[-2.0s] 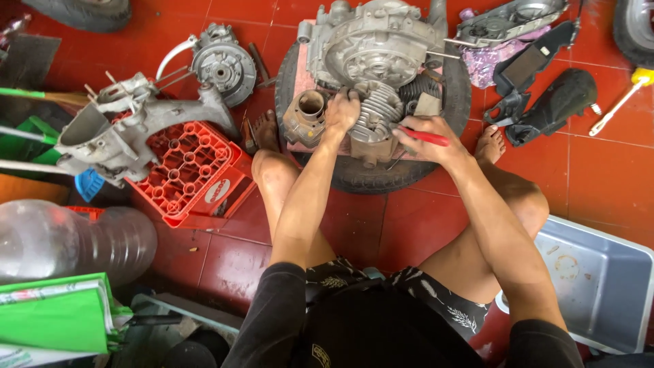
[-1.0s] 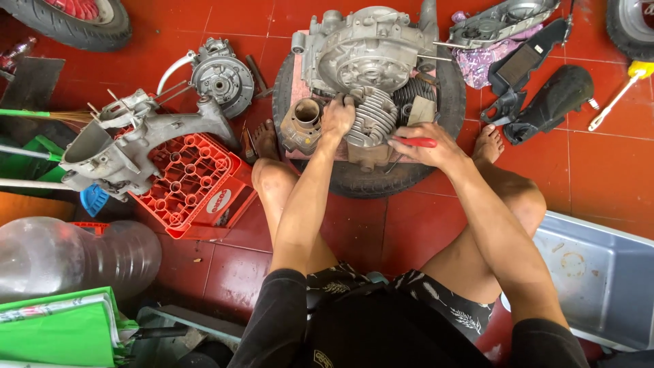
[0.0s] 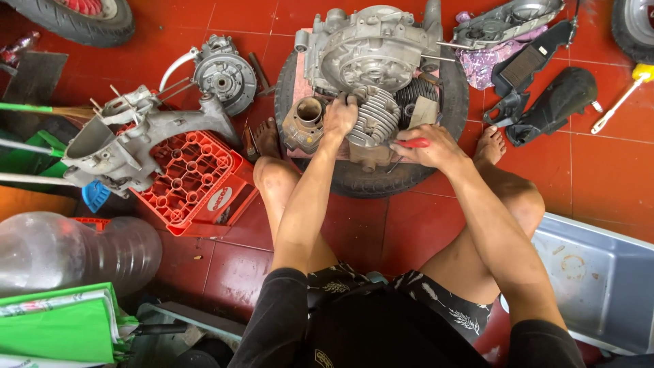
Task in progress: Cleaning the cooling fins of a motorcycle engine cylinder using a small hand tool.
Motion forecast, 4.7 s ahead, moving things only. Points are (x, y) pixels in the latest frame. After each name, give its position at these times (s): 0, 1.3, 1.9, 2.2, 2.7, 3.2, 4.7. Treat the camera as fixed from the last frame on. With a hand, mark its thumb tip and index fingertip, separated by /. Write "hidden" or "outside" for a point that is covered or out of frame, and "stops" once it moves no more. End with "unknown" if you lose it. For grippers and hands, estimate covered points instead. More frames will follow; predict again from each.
red-handled scraper tool: (412, 143) (418, 139) (414, 140) (412, 140) (425, 136) (415, 149) (419, 146)
left hand: (351, 97)/(348, 97) (351, 97)/(348, 102) (375, 90)/(357, 94) (376, 90)/(359, 94) (386, 93)/(365, 94) (385, 92)/(361, 90) (384, 94)/(366, 88)

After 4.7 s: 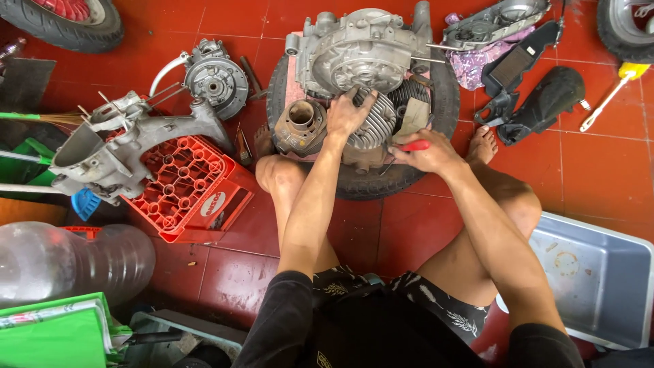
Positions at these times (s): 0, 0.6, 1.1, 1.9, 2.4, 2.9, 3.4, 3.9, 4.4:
red-handled scraper tool: (412, 146) (426, 138) (426, 140) (430, 108) (422, 130) (422, 128) (418, 132) (408, 153) (426, 132)
left hand: (377, 96)/(359, 90) (383, 99)/(371, 92) (381, 97)/(377, 92) (374, 97)/(374, 96) (386, 101)/(360, 90) (385, 99)/(364, 90) (386, 99)/(369, 88) stops
right hand: (389, 149)/(395, 145) (398, 133)/(407, 138) (398, 133)/(404, 137) (404, 113)/(413, 113) (396, 132)/(401, 125) (397, 134)/(404, 126) (397, 134)/(406, 131) (387, 149)/(395, 145) (395, 132)/(402, 125)

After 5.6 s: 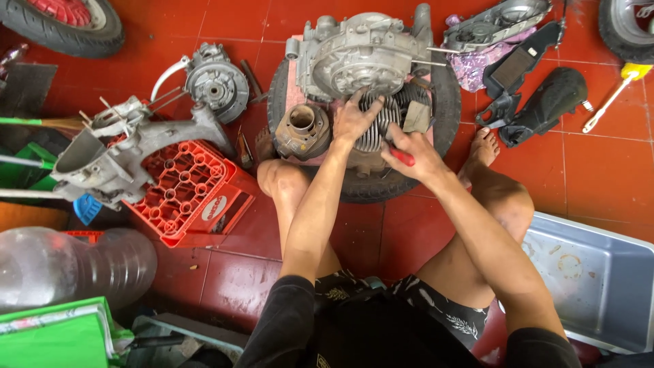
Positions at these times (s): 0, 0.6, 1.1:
red-handled scraper tool: (401, 155) (397, 180) (401, 175)
right hand: (382, 149)/(392, 144) (388, 171)/(386, 165) (385, 154)/(389, 156)

